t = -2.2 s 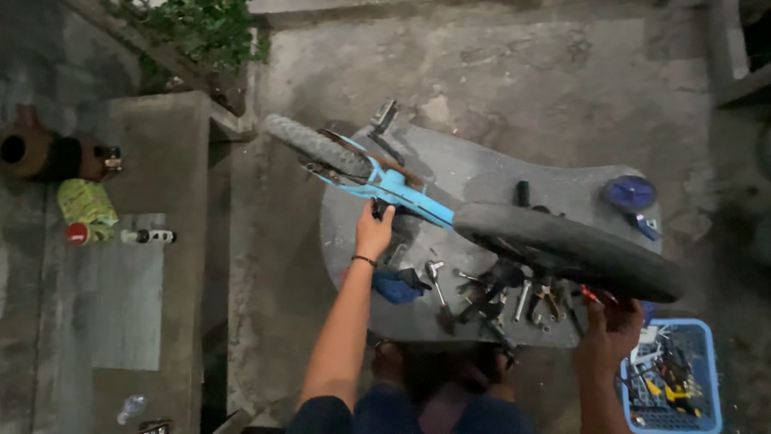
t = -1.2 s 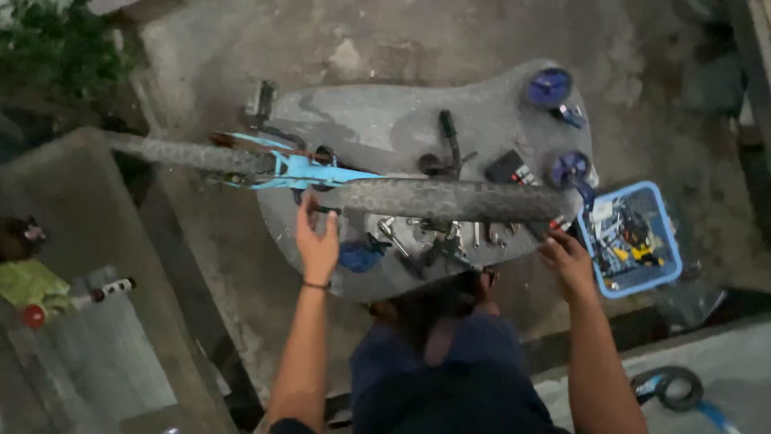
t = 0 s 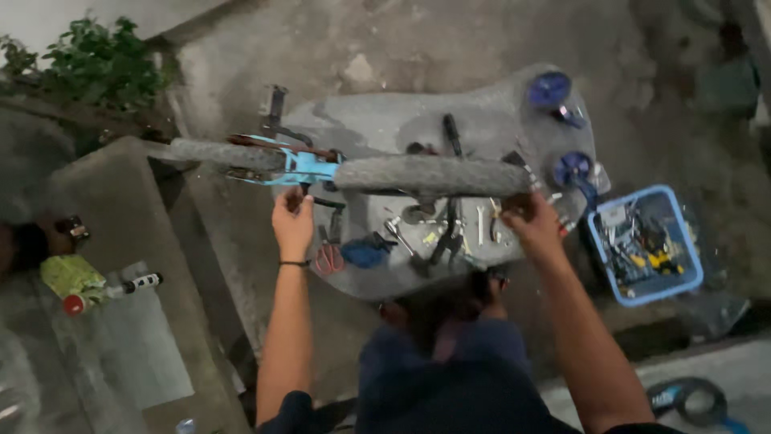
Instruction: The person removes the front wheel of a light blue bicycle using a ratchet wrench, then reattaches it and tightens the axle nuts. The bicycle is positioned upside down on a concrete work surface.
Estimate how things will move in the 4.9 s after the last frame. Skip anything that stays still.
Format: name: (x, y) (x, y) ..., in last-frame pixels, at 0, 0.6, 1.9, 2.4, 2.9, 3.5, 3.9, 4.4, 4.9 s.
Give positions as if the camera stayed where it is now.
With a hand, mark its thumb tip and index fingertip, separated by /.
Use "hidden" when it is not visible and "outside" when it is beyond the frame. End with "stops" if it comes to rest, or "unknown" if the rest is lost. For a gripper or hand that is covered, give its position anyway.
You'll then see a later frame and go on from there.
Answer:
light blue child's bicycle: (337, 170) (338, 187) (369, 153) (388, 179) (399, 163) (405, 165) (403, 158) (396, 170) (398, 189)
left hand: (309, 197)/(297, 188) (311, 177)/(312, 175) (312, 210)/(322, 192) (329, 230)/(330, 214) (346, 215)/(346, 202) (365, 206)/(369, 194) (326, 246)/(319, 238) (328, 241)/(315, 236) (340, 272)/(328, 264)
right hand: (504, 217)/(507, 199) (443, 199)/(428, 203) (433, 156)/(424, 136) (495, 182)/(486, 171) (544, 220)/(560, 200) (551, 220)/(566, 203) (556, 209)/(568, 197) (554, 227)/(572, 221) (530, 231)/(528, 223)

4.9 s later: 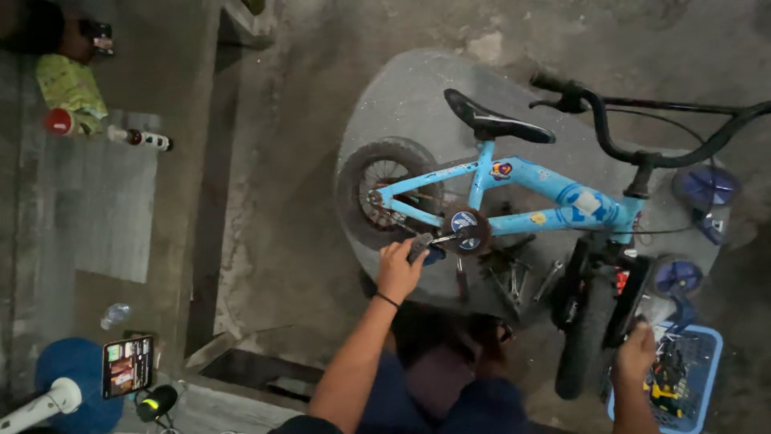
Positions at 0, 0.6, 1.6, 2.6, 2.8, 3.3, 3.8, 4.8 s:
light blue child's bicycle: (530, 199) (529, 202) (528, 200) (530, 196) (530, 195) (531, 195) (529, 195) (506, 200)
left hand: (426, 252)/(416, 238) (423, 257)/(418, 238) (427, 256)/(417, 241) (420, 248)/(416, 231) (422, 245)/(414, 229) (420, 246)/(415, 229) (425, 213)/(408, 188) (469, 156)/(453, 146)
right hand: (646, 312)/(641, 300) (606, 304)/(610, 302) (590, 309)/(600, 313) (588, 303)/(613, 309) (590, 301)/(614, 304) (600, 301)/(616, 307) (611, 301)/(625, 307) (580, 237)/(587, 248)

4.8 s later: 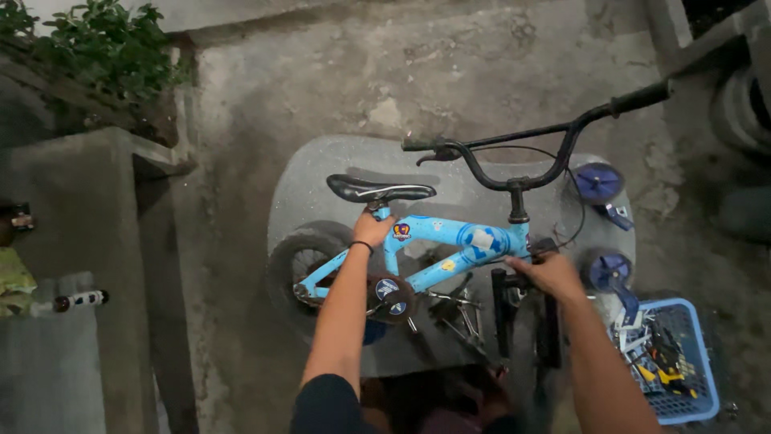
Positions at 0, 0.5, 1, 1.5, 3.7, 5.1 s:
light blue child's bicycle: (440, 247) (438, 230) (442, 205) (442, 202) (439, 175) (394, 195)
blue training wheel with bracket: (608, 272) (608, 272) (608, 272) (608, 272) (624, 225) (340, 278)
left hand: (395, 217)/(380, 210) (376, 212)/(363, 205) (382, 218)/(376, 211) (286, 266)/(280, 243) (333, 207)/(321, 199) (314, 187)/(309, 184)
right hand: (512, 264)/(526, 270) (542, 233)/(557, 220) (542, 182)/(541, 166) (543, 173)/(551, 154) (661, 232)/(673, 228) (329, 250)/(332, 238)

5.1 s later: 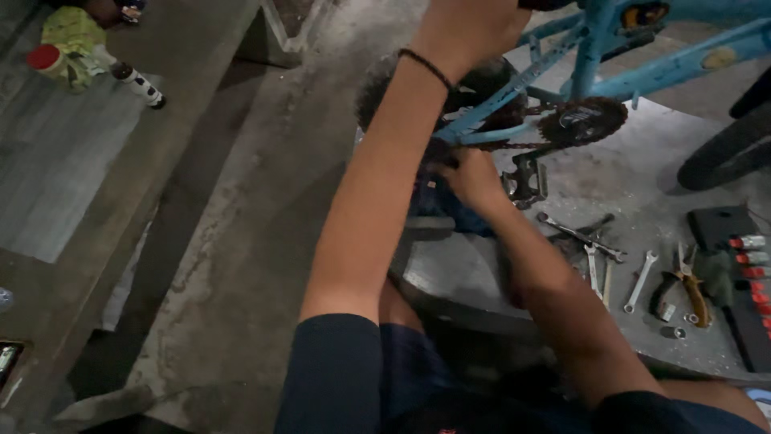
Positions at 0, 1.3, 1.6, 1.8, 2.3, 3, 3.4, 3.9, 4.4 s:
light blue child's bicycle: (638, 54) (620, 53) (615, 52) (612, 51) (606, 61) (612, 63) (612, 65) (611, 61) (631, 53)
blue training wheel with bracket: (428, 212) (414, 197) (414, 197) (410, 203) (419, 202) (422, 201) (422, 203) (423, 202) hidden
left hand: (528, 1)/(513, 8) (517, 11)/(511, 8) (424, 93)/(400, 65) (421, 172)/(411, 169) (421, 161)/(415, 161) (421, 160)/(410, 152) (421, 162)/(414, 160) (422, 160)/(413, 160) (487, 111)/(476, 83)
right hand: (434, 168)/(445, 156) (623, 34)/outside unknown

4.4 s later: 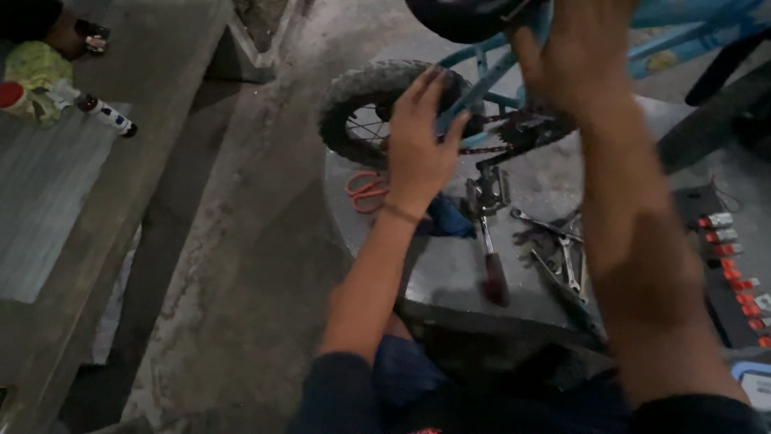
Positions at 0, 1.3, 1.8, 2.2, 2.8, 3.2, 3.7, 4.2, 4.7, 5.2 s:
light blue child's bicycle: (590, 54) (654, 35) (629, 47) (642, 44) (599, 45) (582, 28) (608, 24) (501, 65) (572, 23) (627, 29)
black and orange socket holder with sockets: (729, 271) (729, 271) (729, 271) outside (768, 287) outside outside outside outside outside
left hand: (455, 119)/(441, 91) (499, 103)/(482, 86) (497, 111)/(484, 99) (508, 104)/(495, 92) (484, 98)/(477, 90) (437, 104)/(433, 96) (455, 109)/(448, 105) (448, 114)/(439, 112) (453, 97)/(439, 88) (497, 89)/(486, 72)
right hand: (528, 37)/outside (705, 149)/(744, 145) (668, 153)/(709, 146) (727, 278)/outside (733, 327)/outside (738, 330)/outside outside outside outside (769, 263)/outside

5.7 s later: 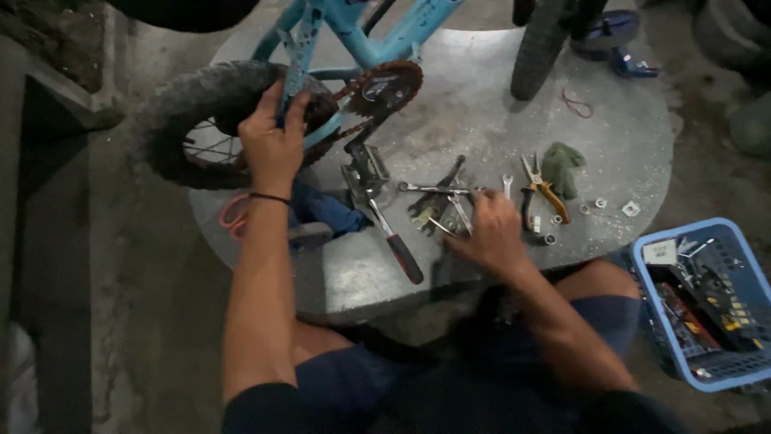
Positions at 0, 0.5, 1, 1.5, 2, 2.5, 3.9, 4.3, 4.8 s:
light blue child's bicycle: (379, 30) (375, 39) (371, 39) (367, 41) (374, 42) (370, 40) (372, 35) (377, 24) (395, 6)
green-handled screwdriver: (459, 241) (431, 241) (410, 243) stops
bunch of metal wrenches: (443, 200) (443, 200) (438, 202) (437, 204) (439, 212) (435, 209) (437, 199) (485, 157) (638, 145)
left hand: (304, 97)/(291, 83) (301, 99)/(292, 85) (295, 103)/(284, 88) (296, 104)/(286, 87) (299, 103)/(290, 89) (297, 106)/(288, 91) (297, 109)/(275, 100) stops
right hand: (451, 241)/(478, 200) (433, 261)/(449, 246) (455, 242)/(431, 183) (461, 221)/(426, 179) (458, 226)/(427, 184) (440, 225)/(420, 189) (430, 210)/(426, 196) (476, 173)/(474, 152) (622, 137)/(640, 128)

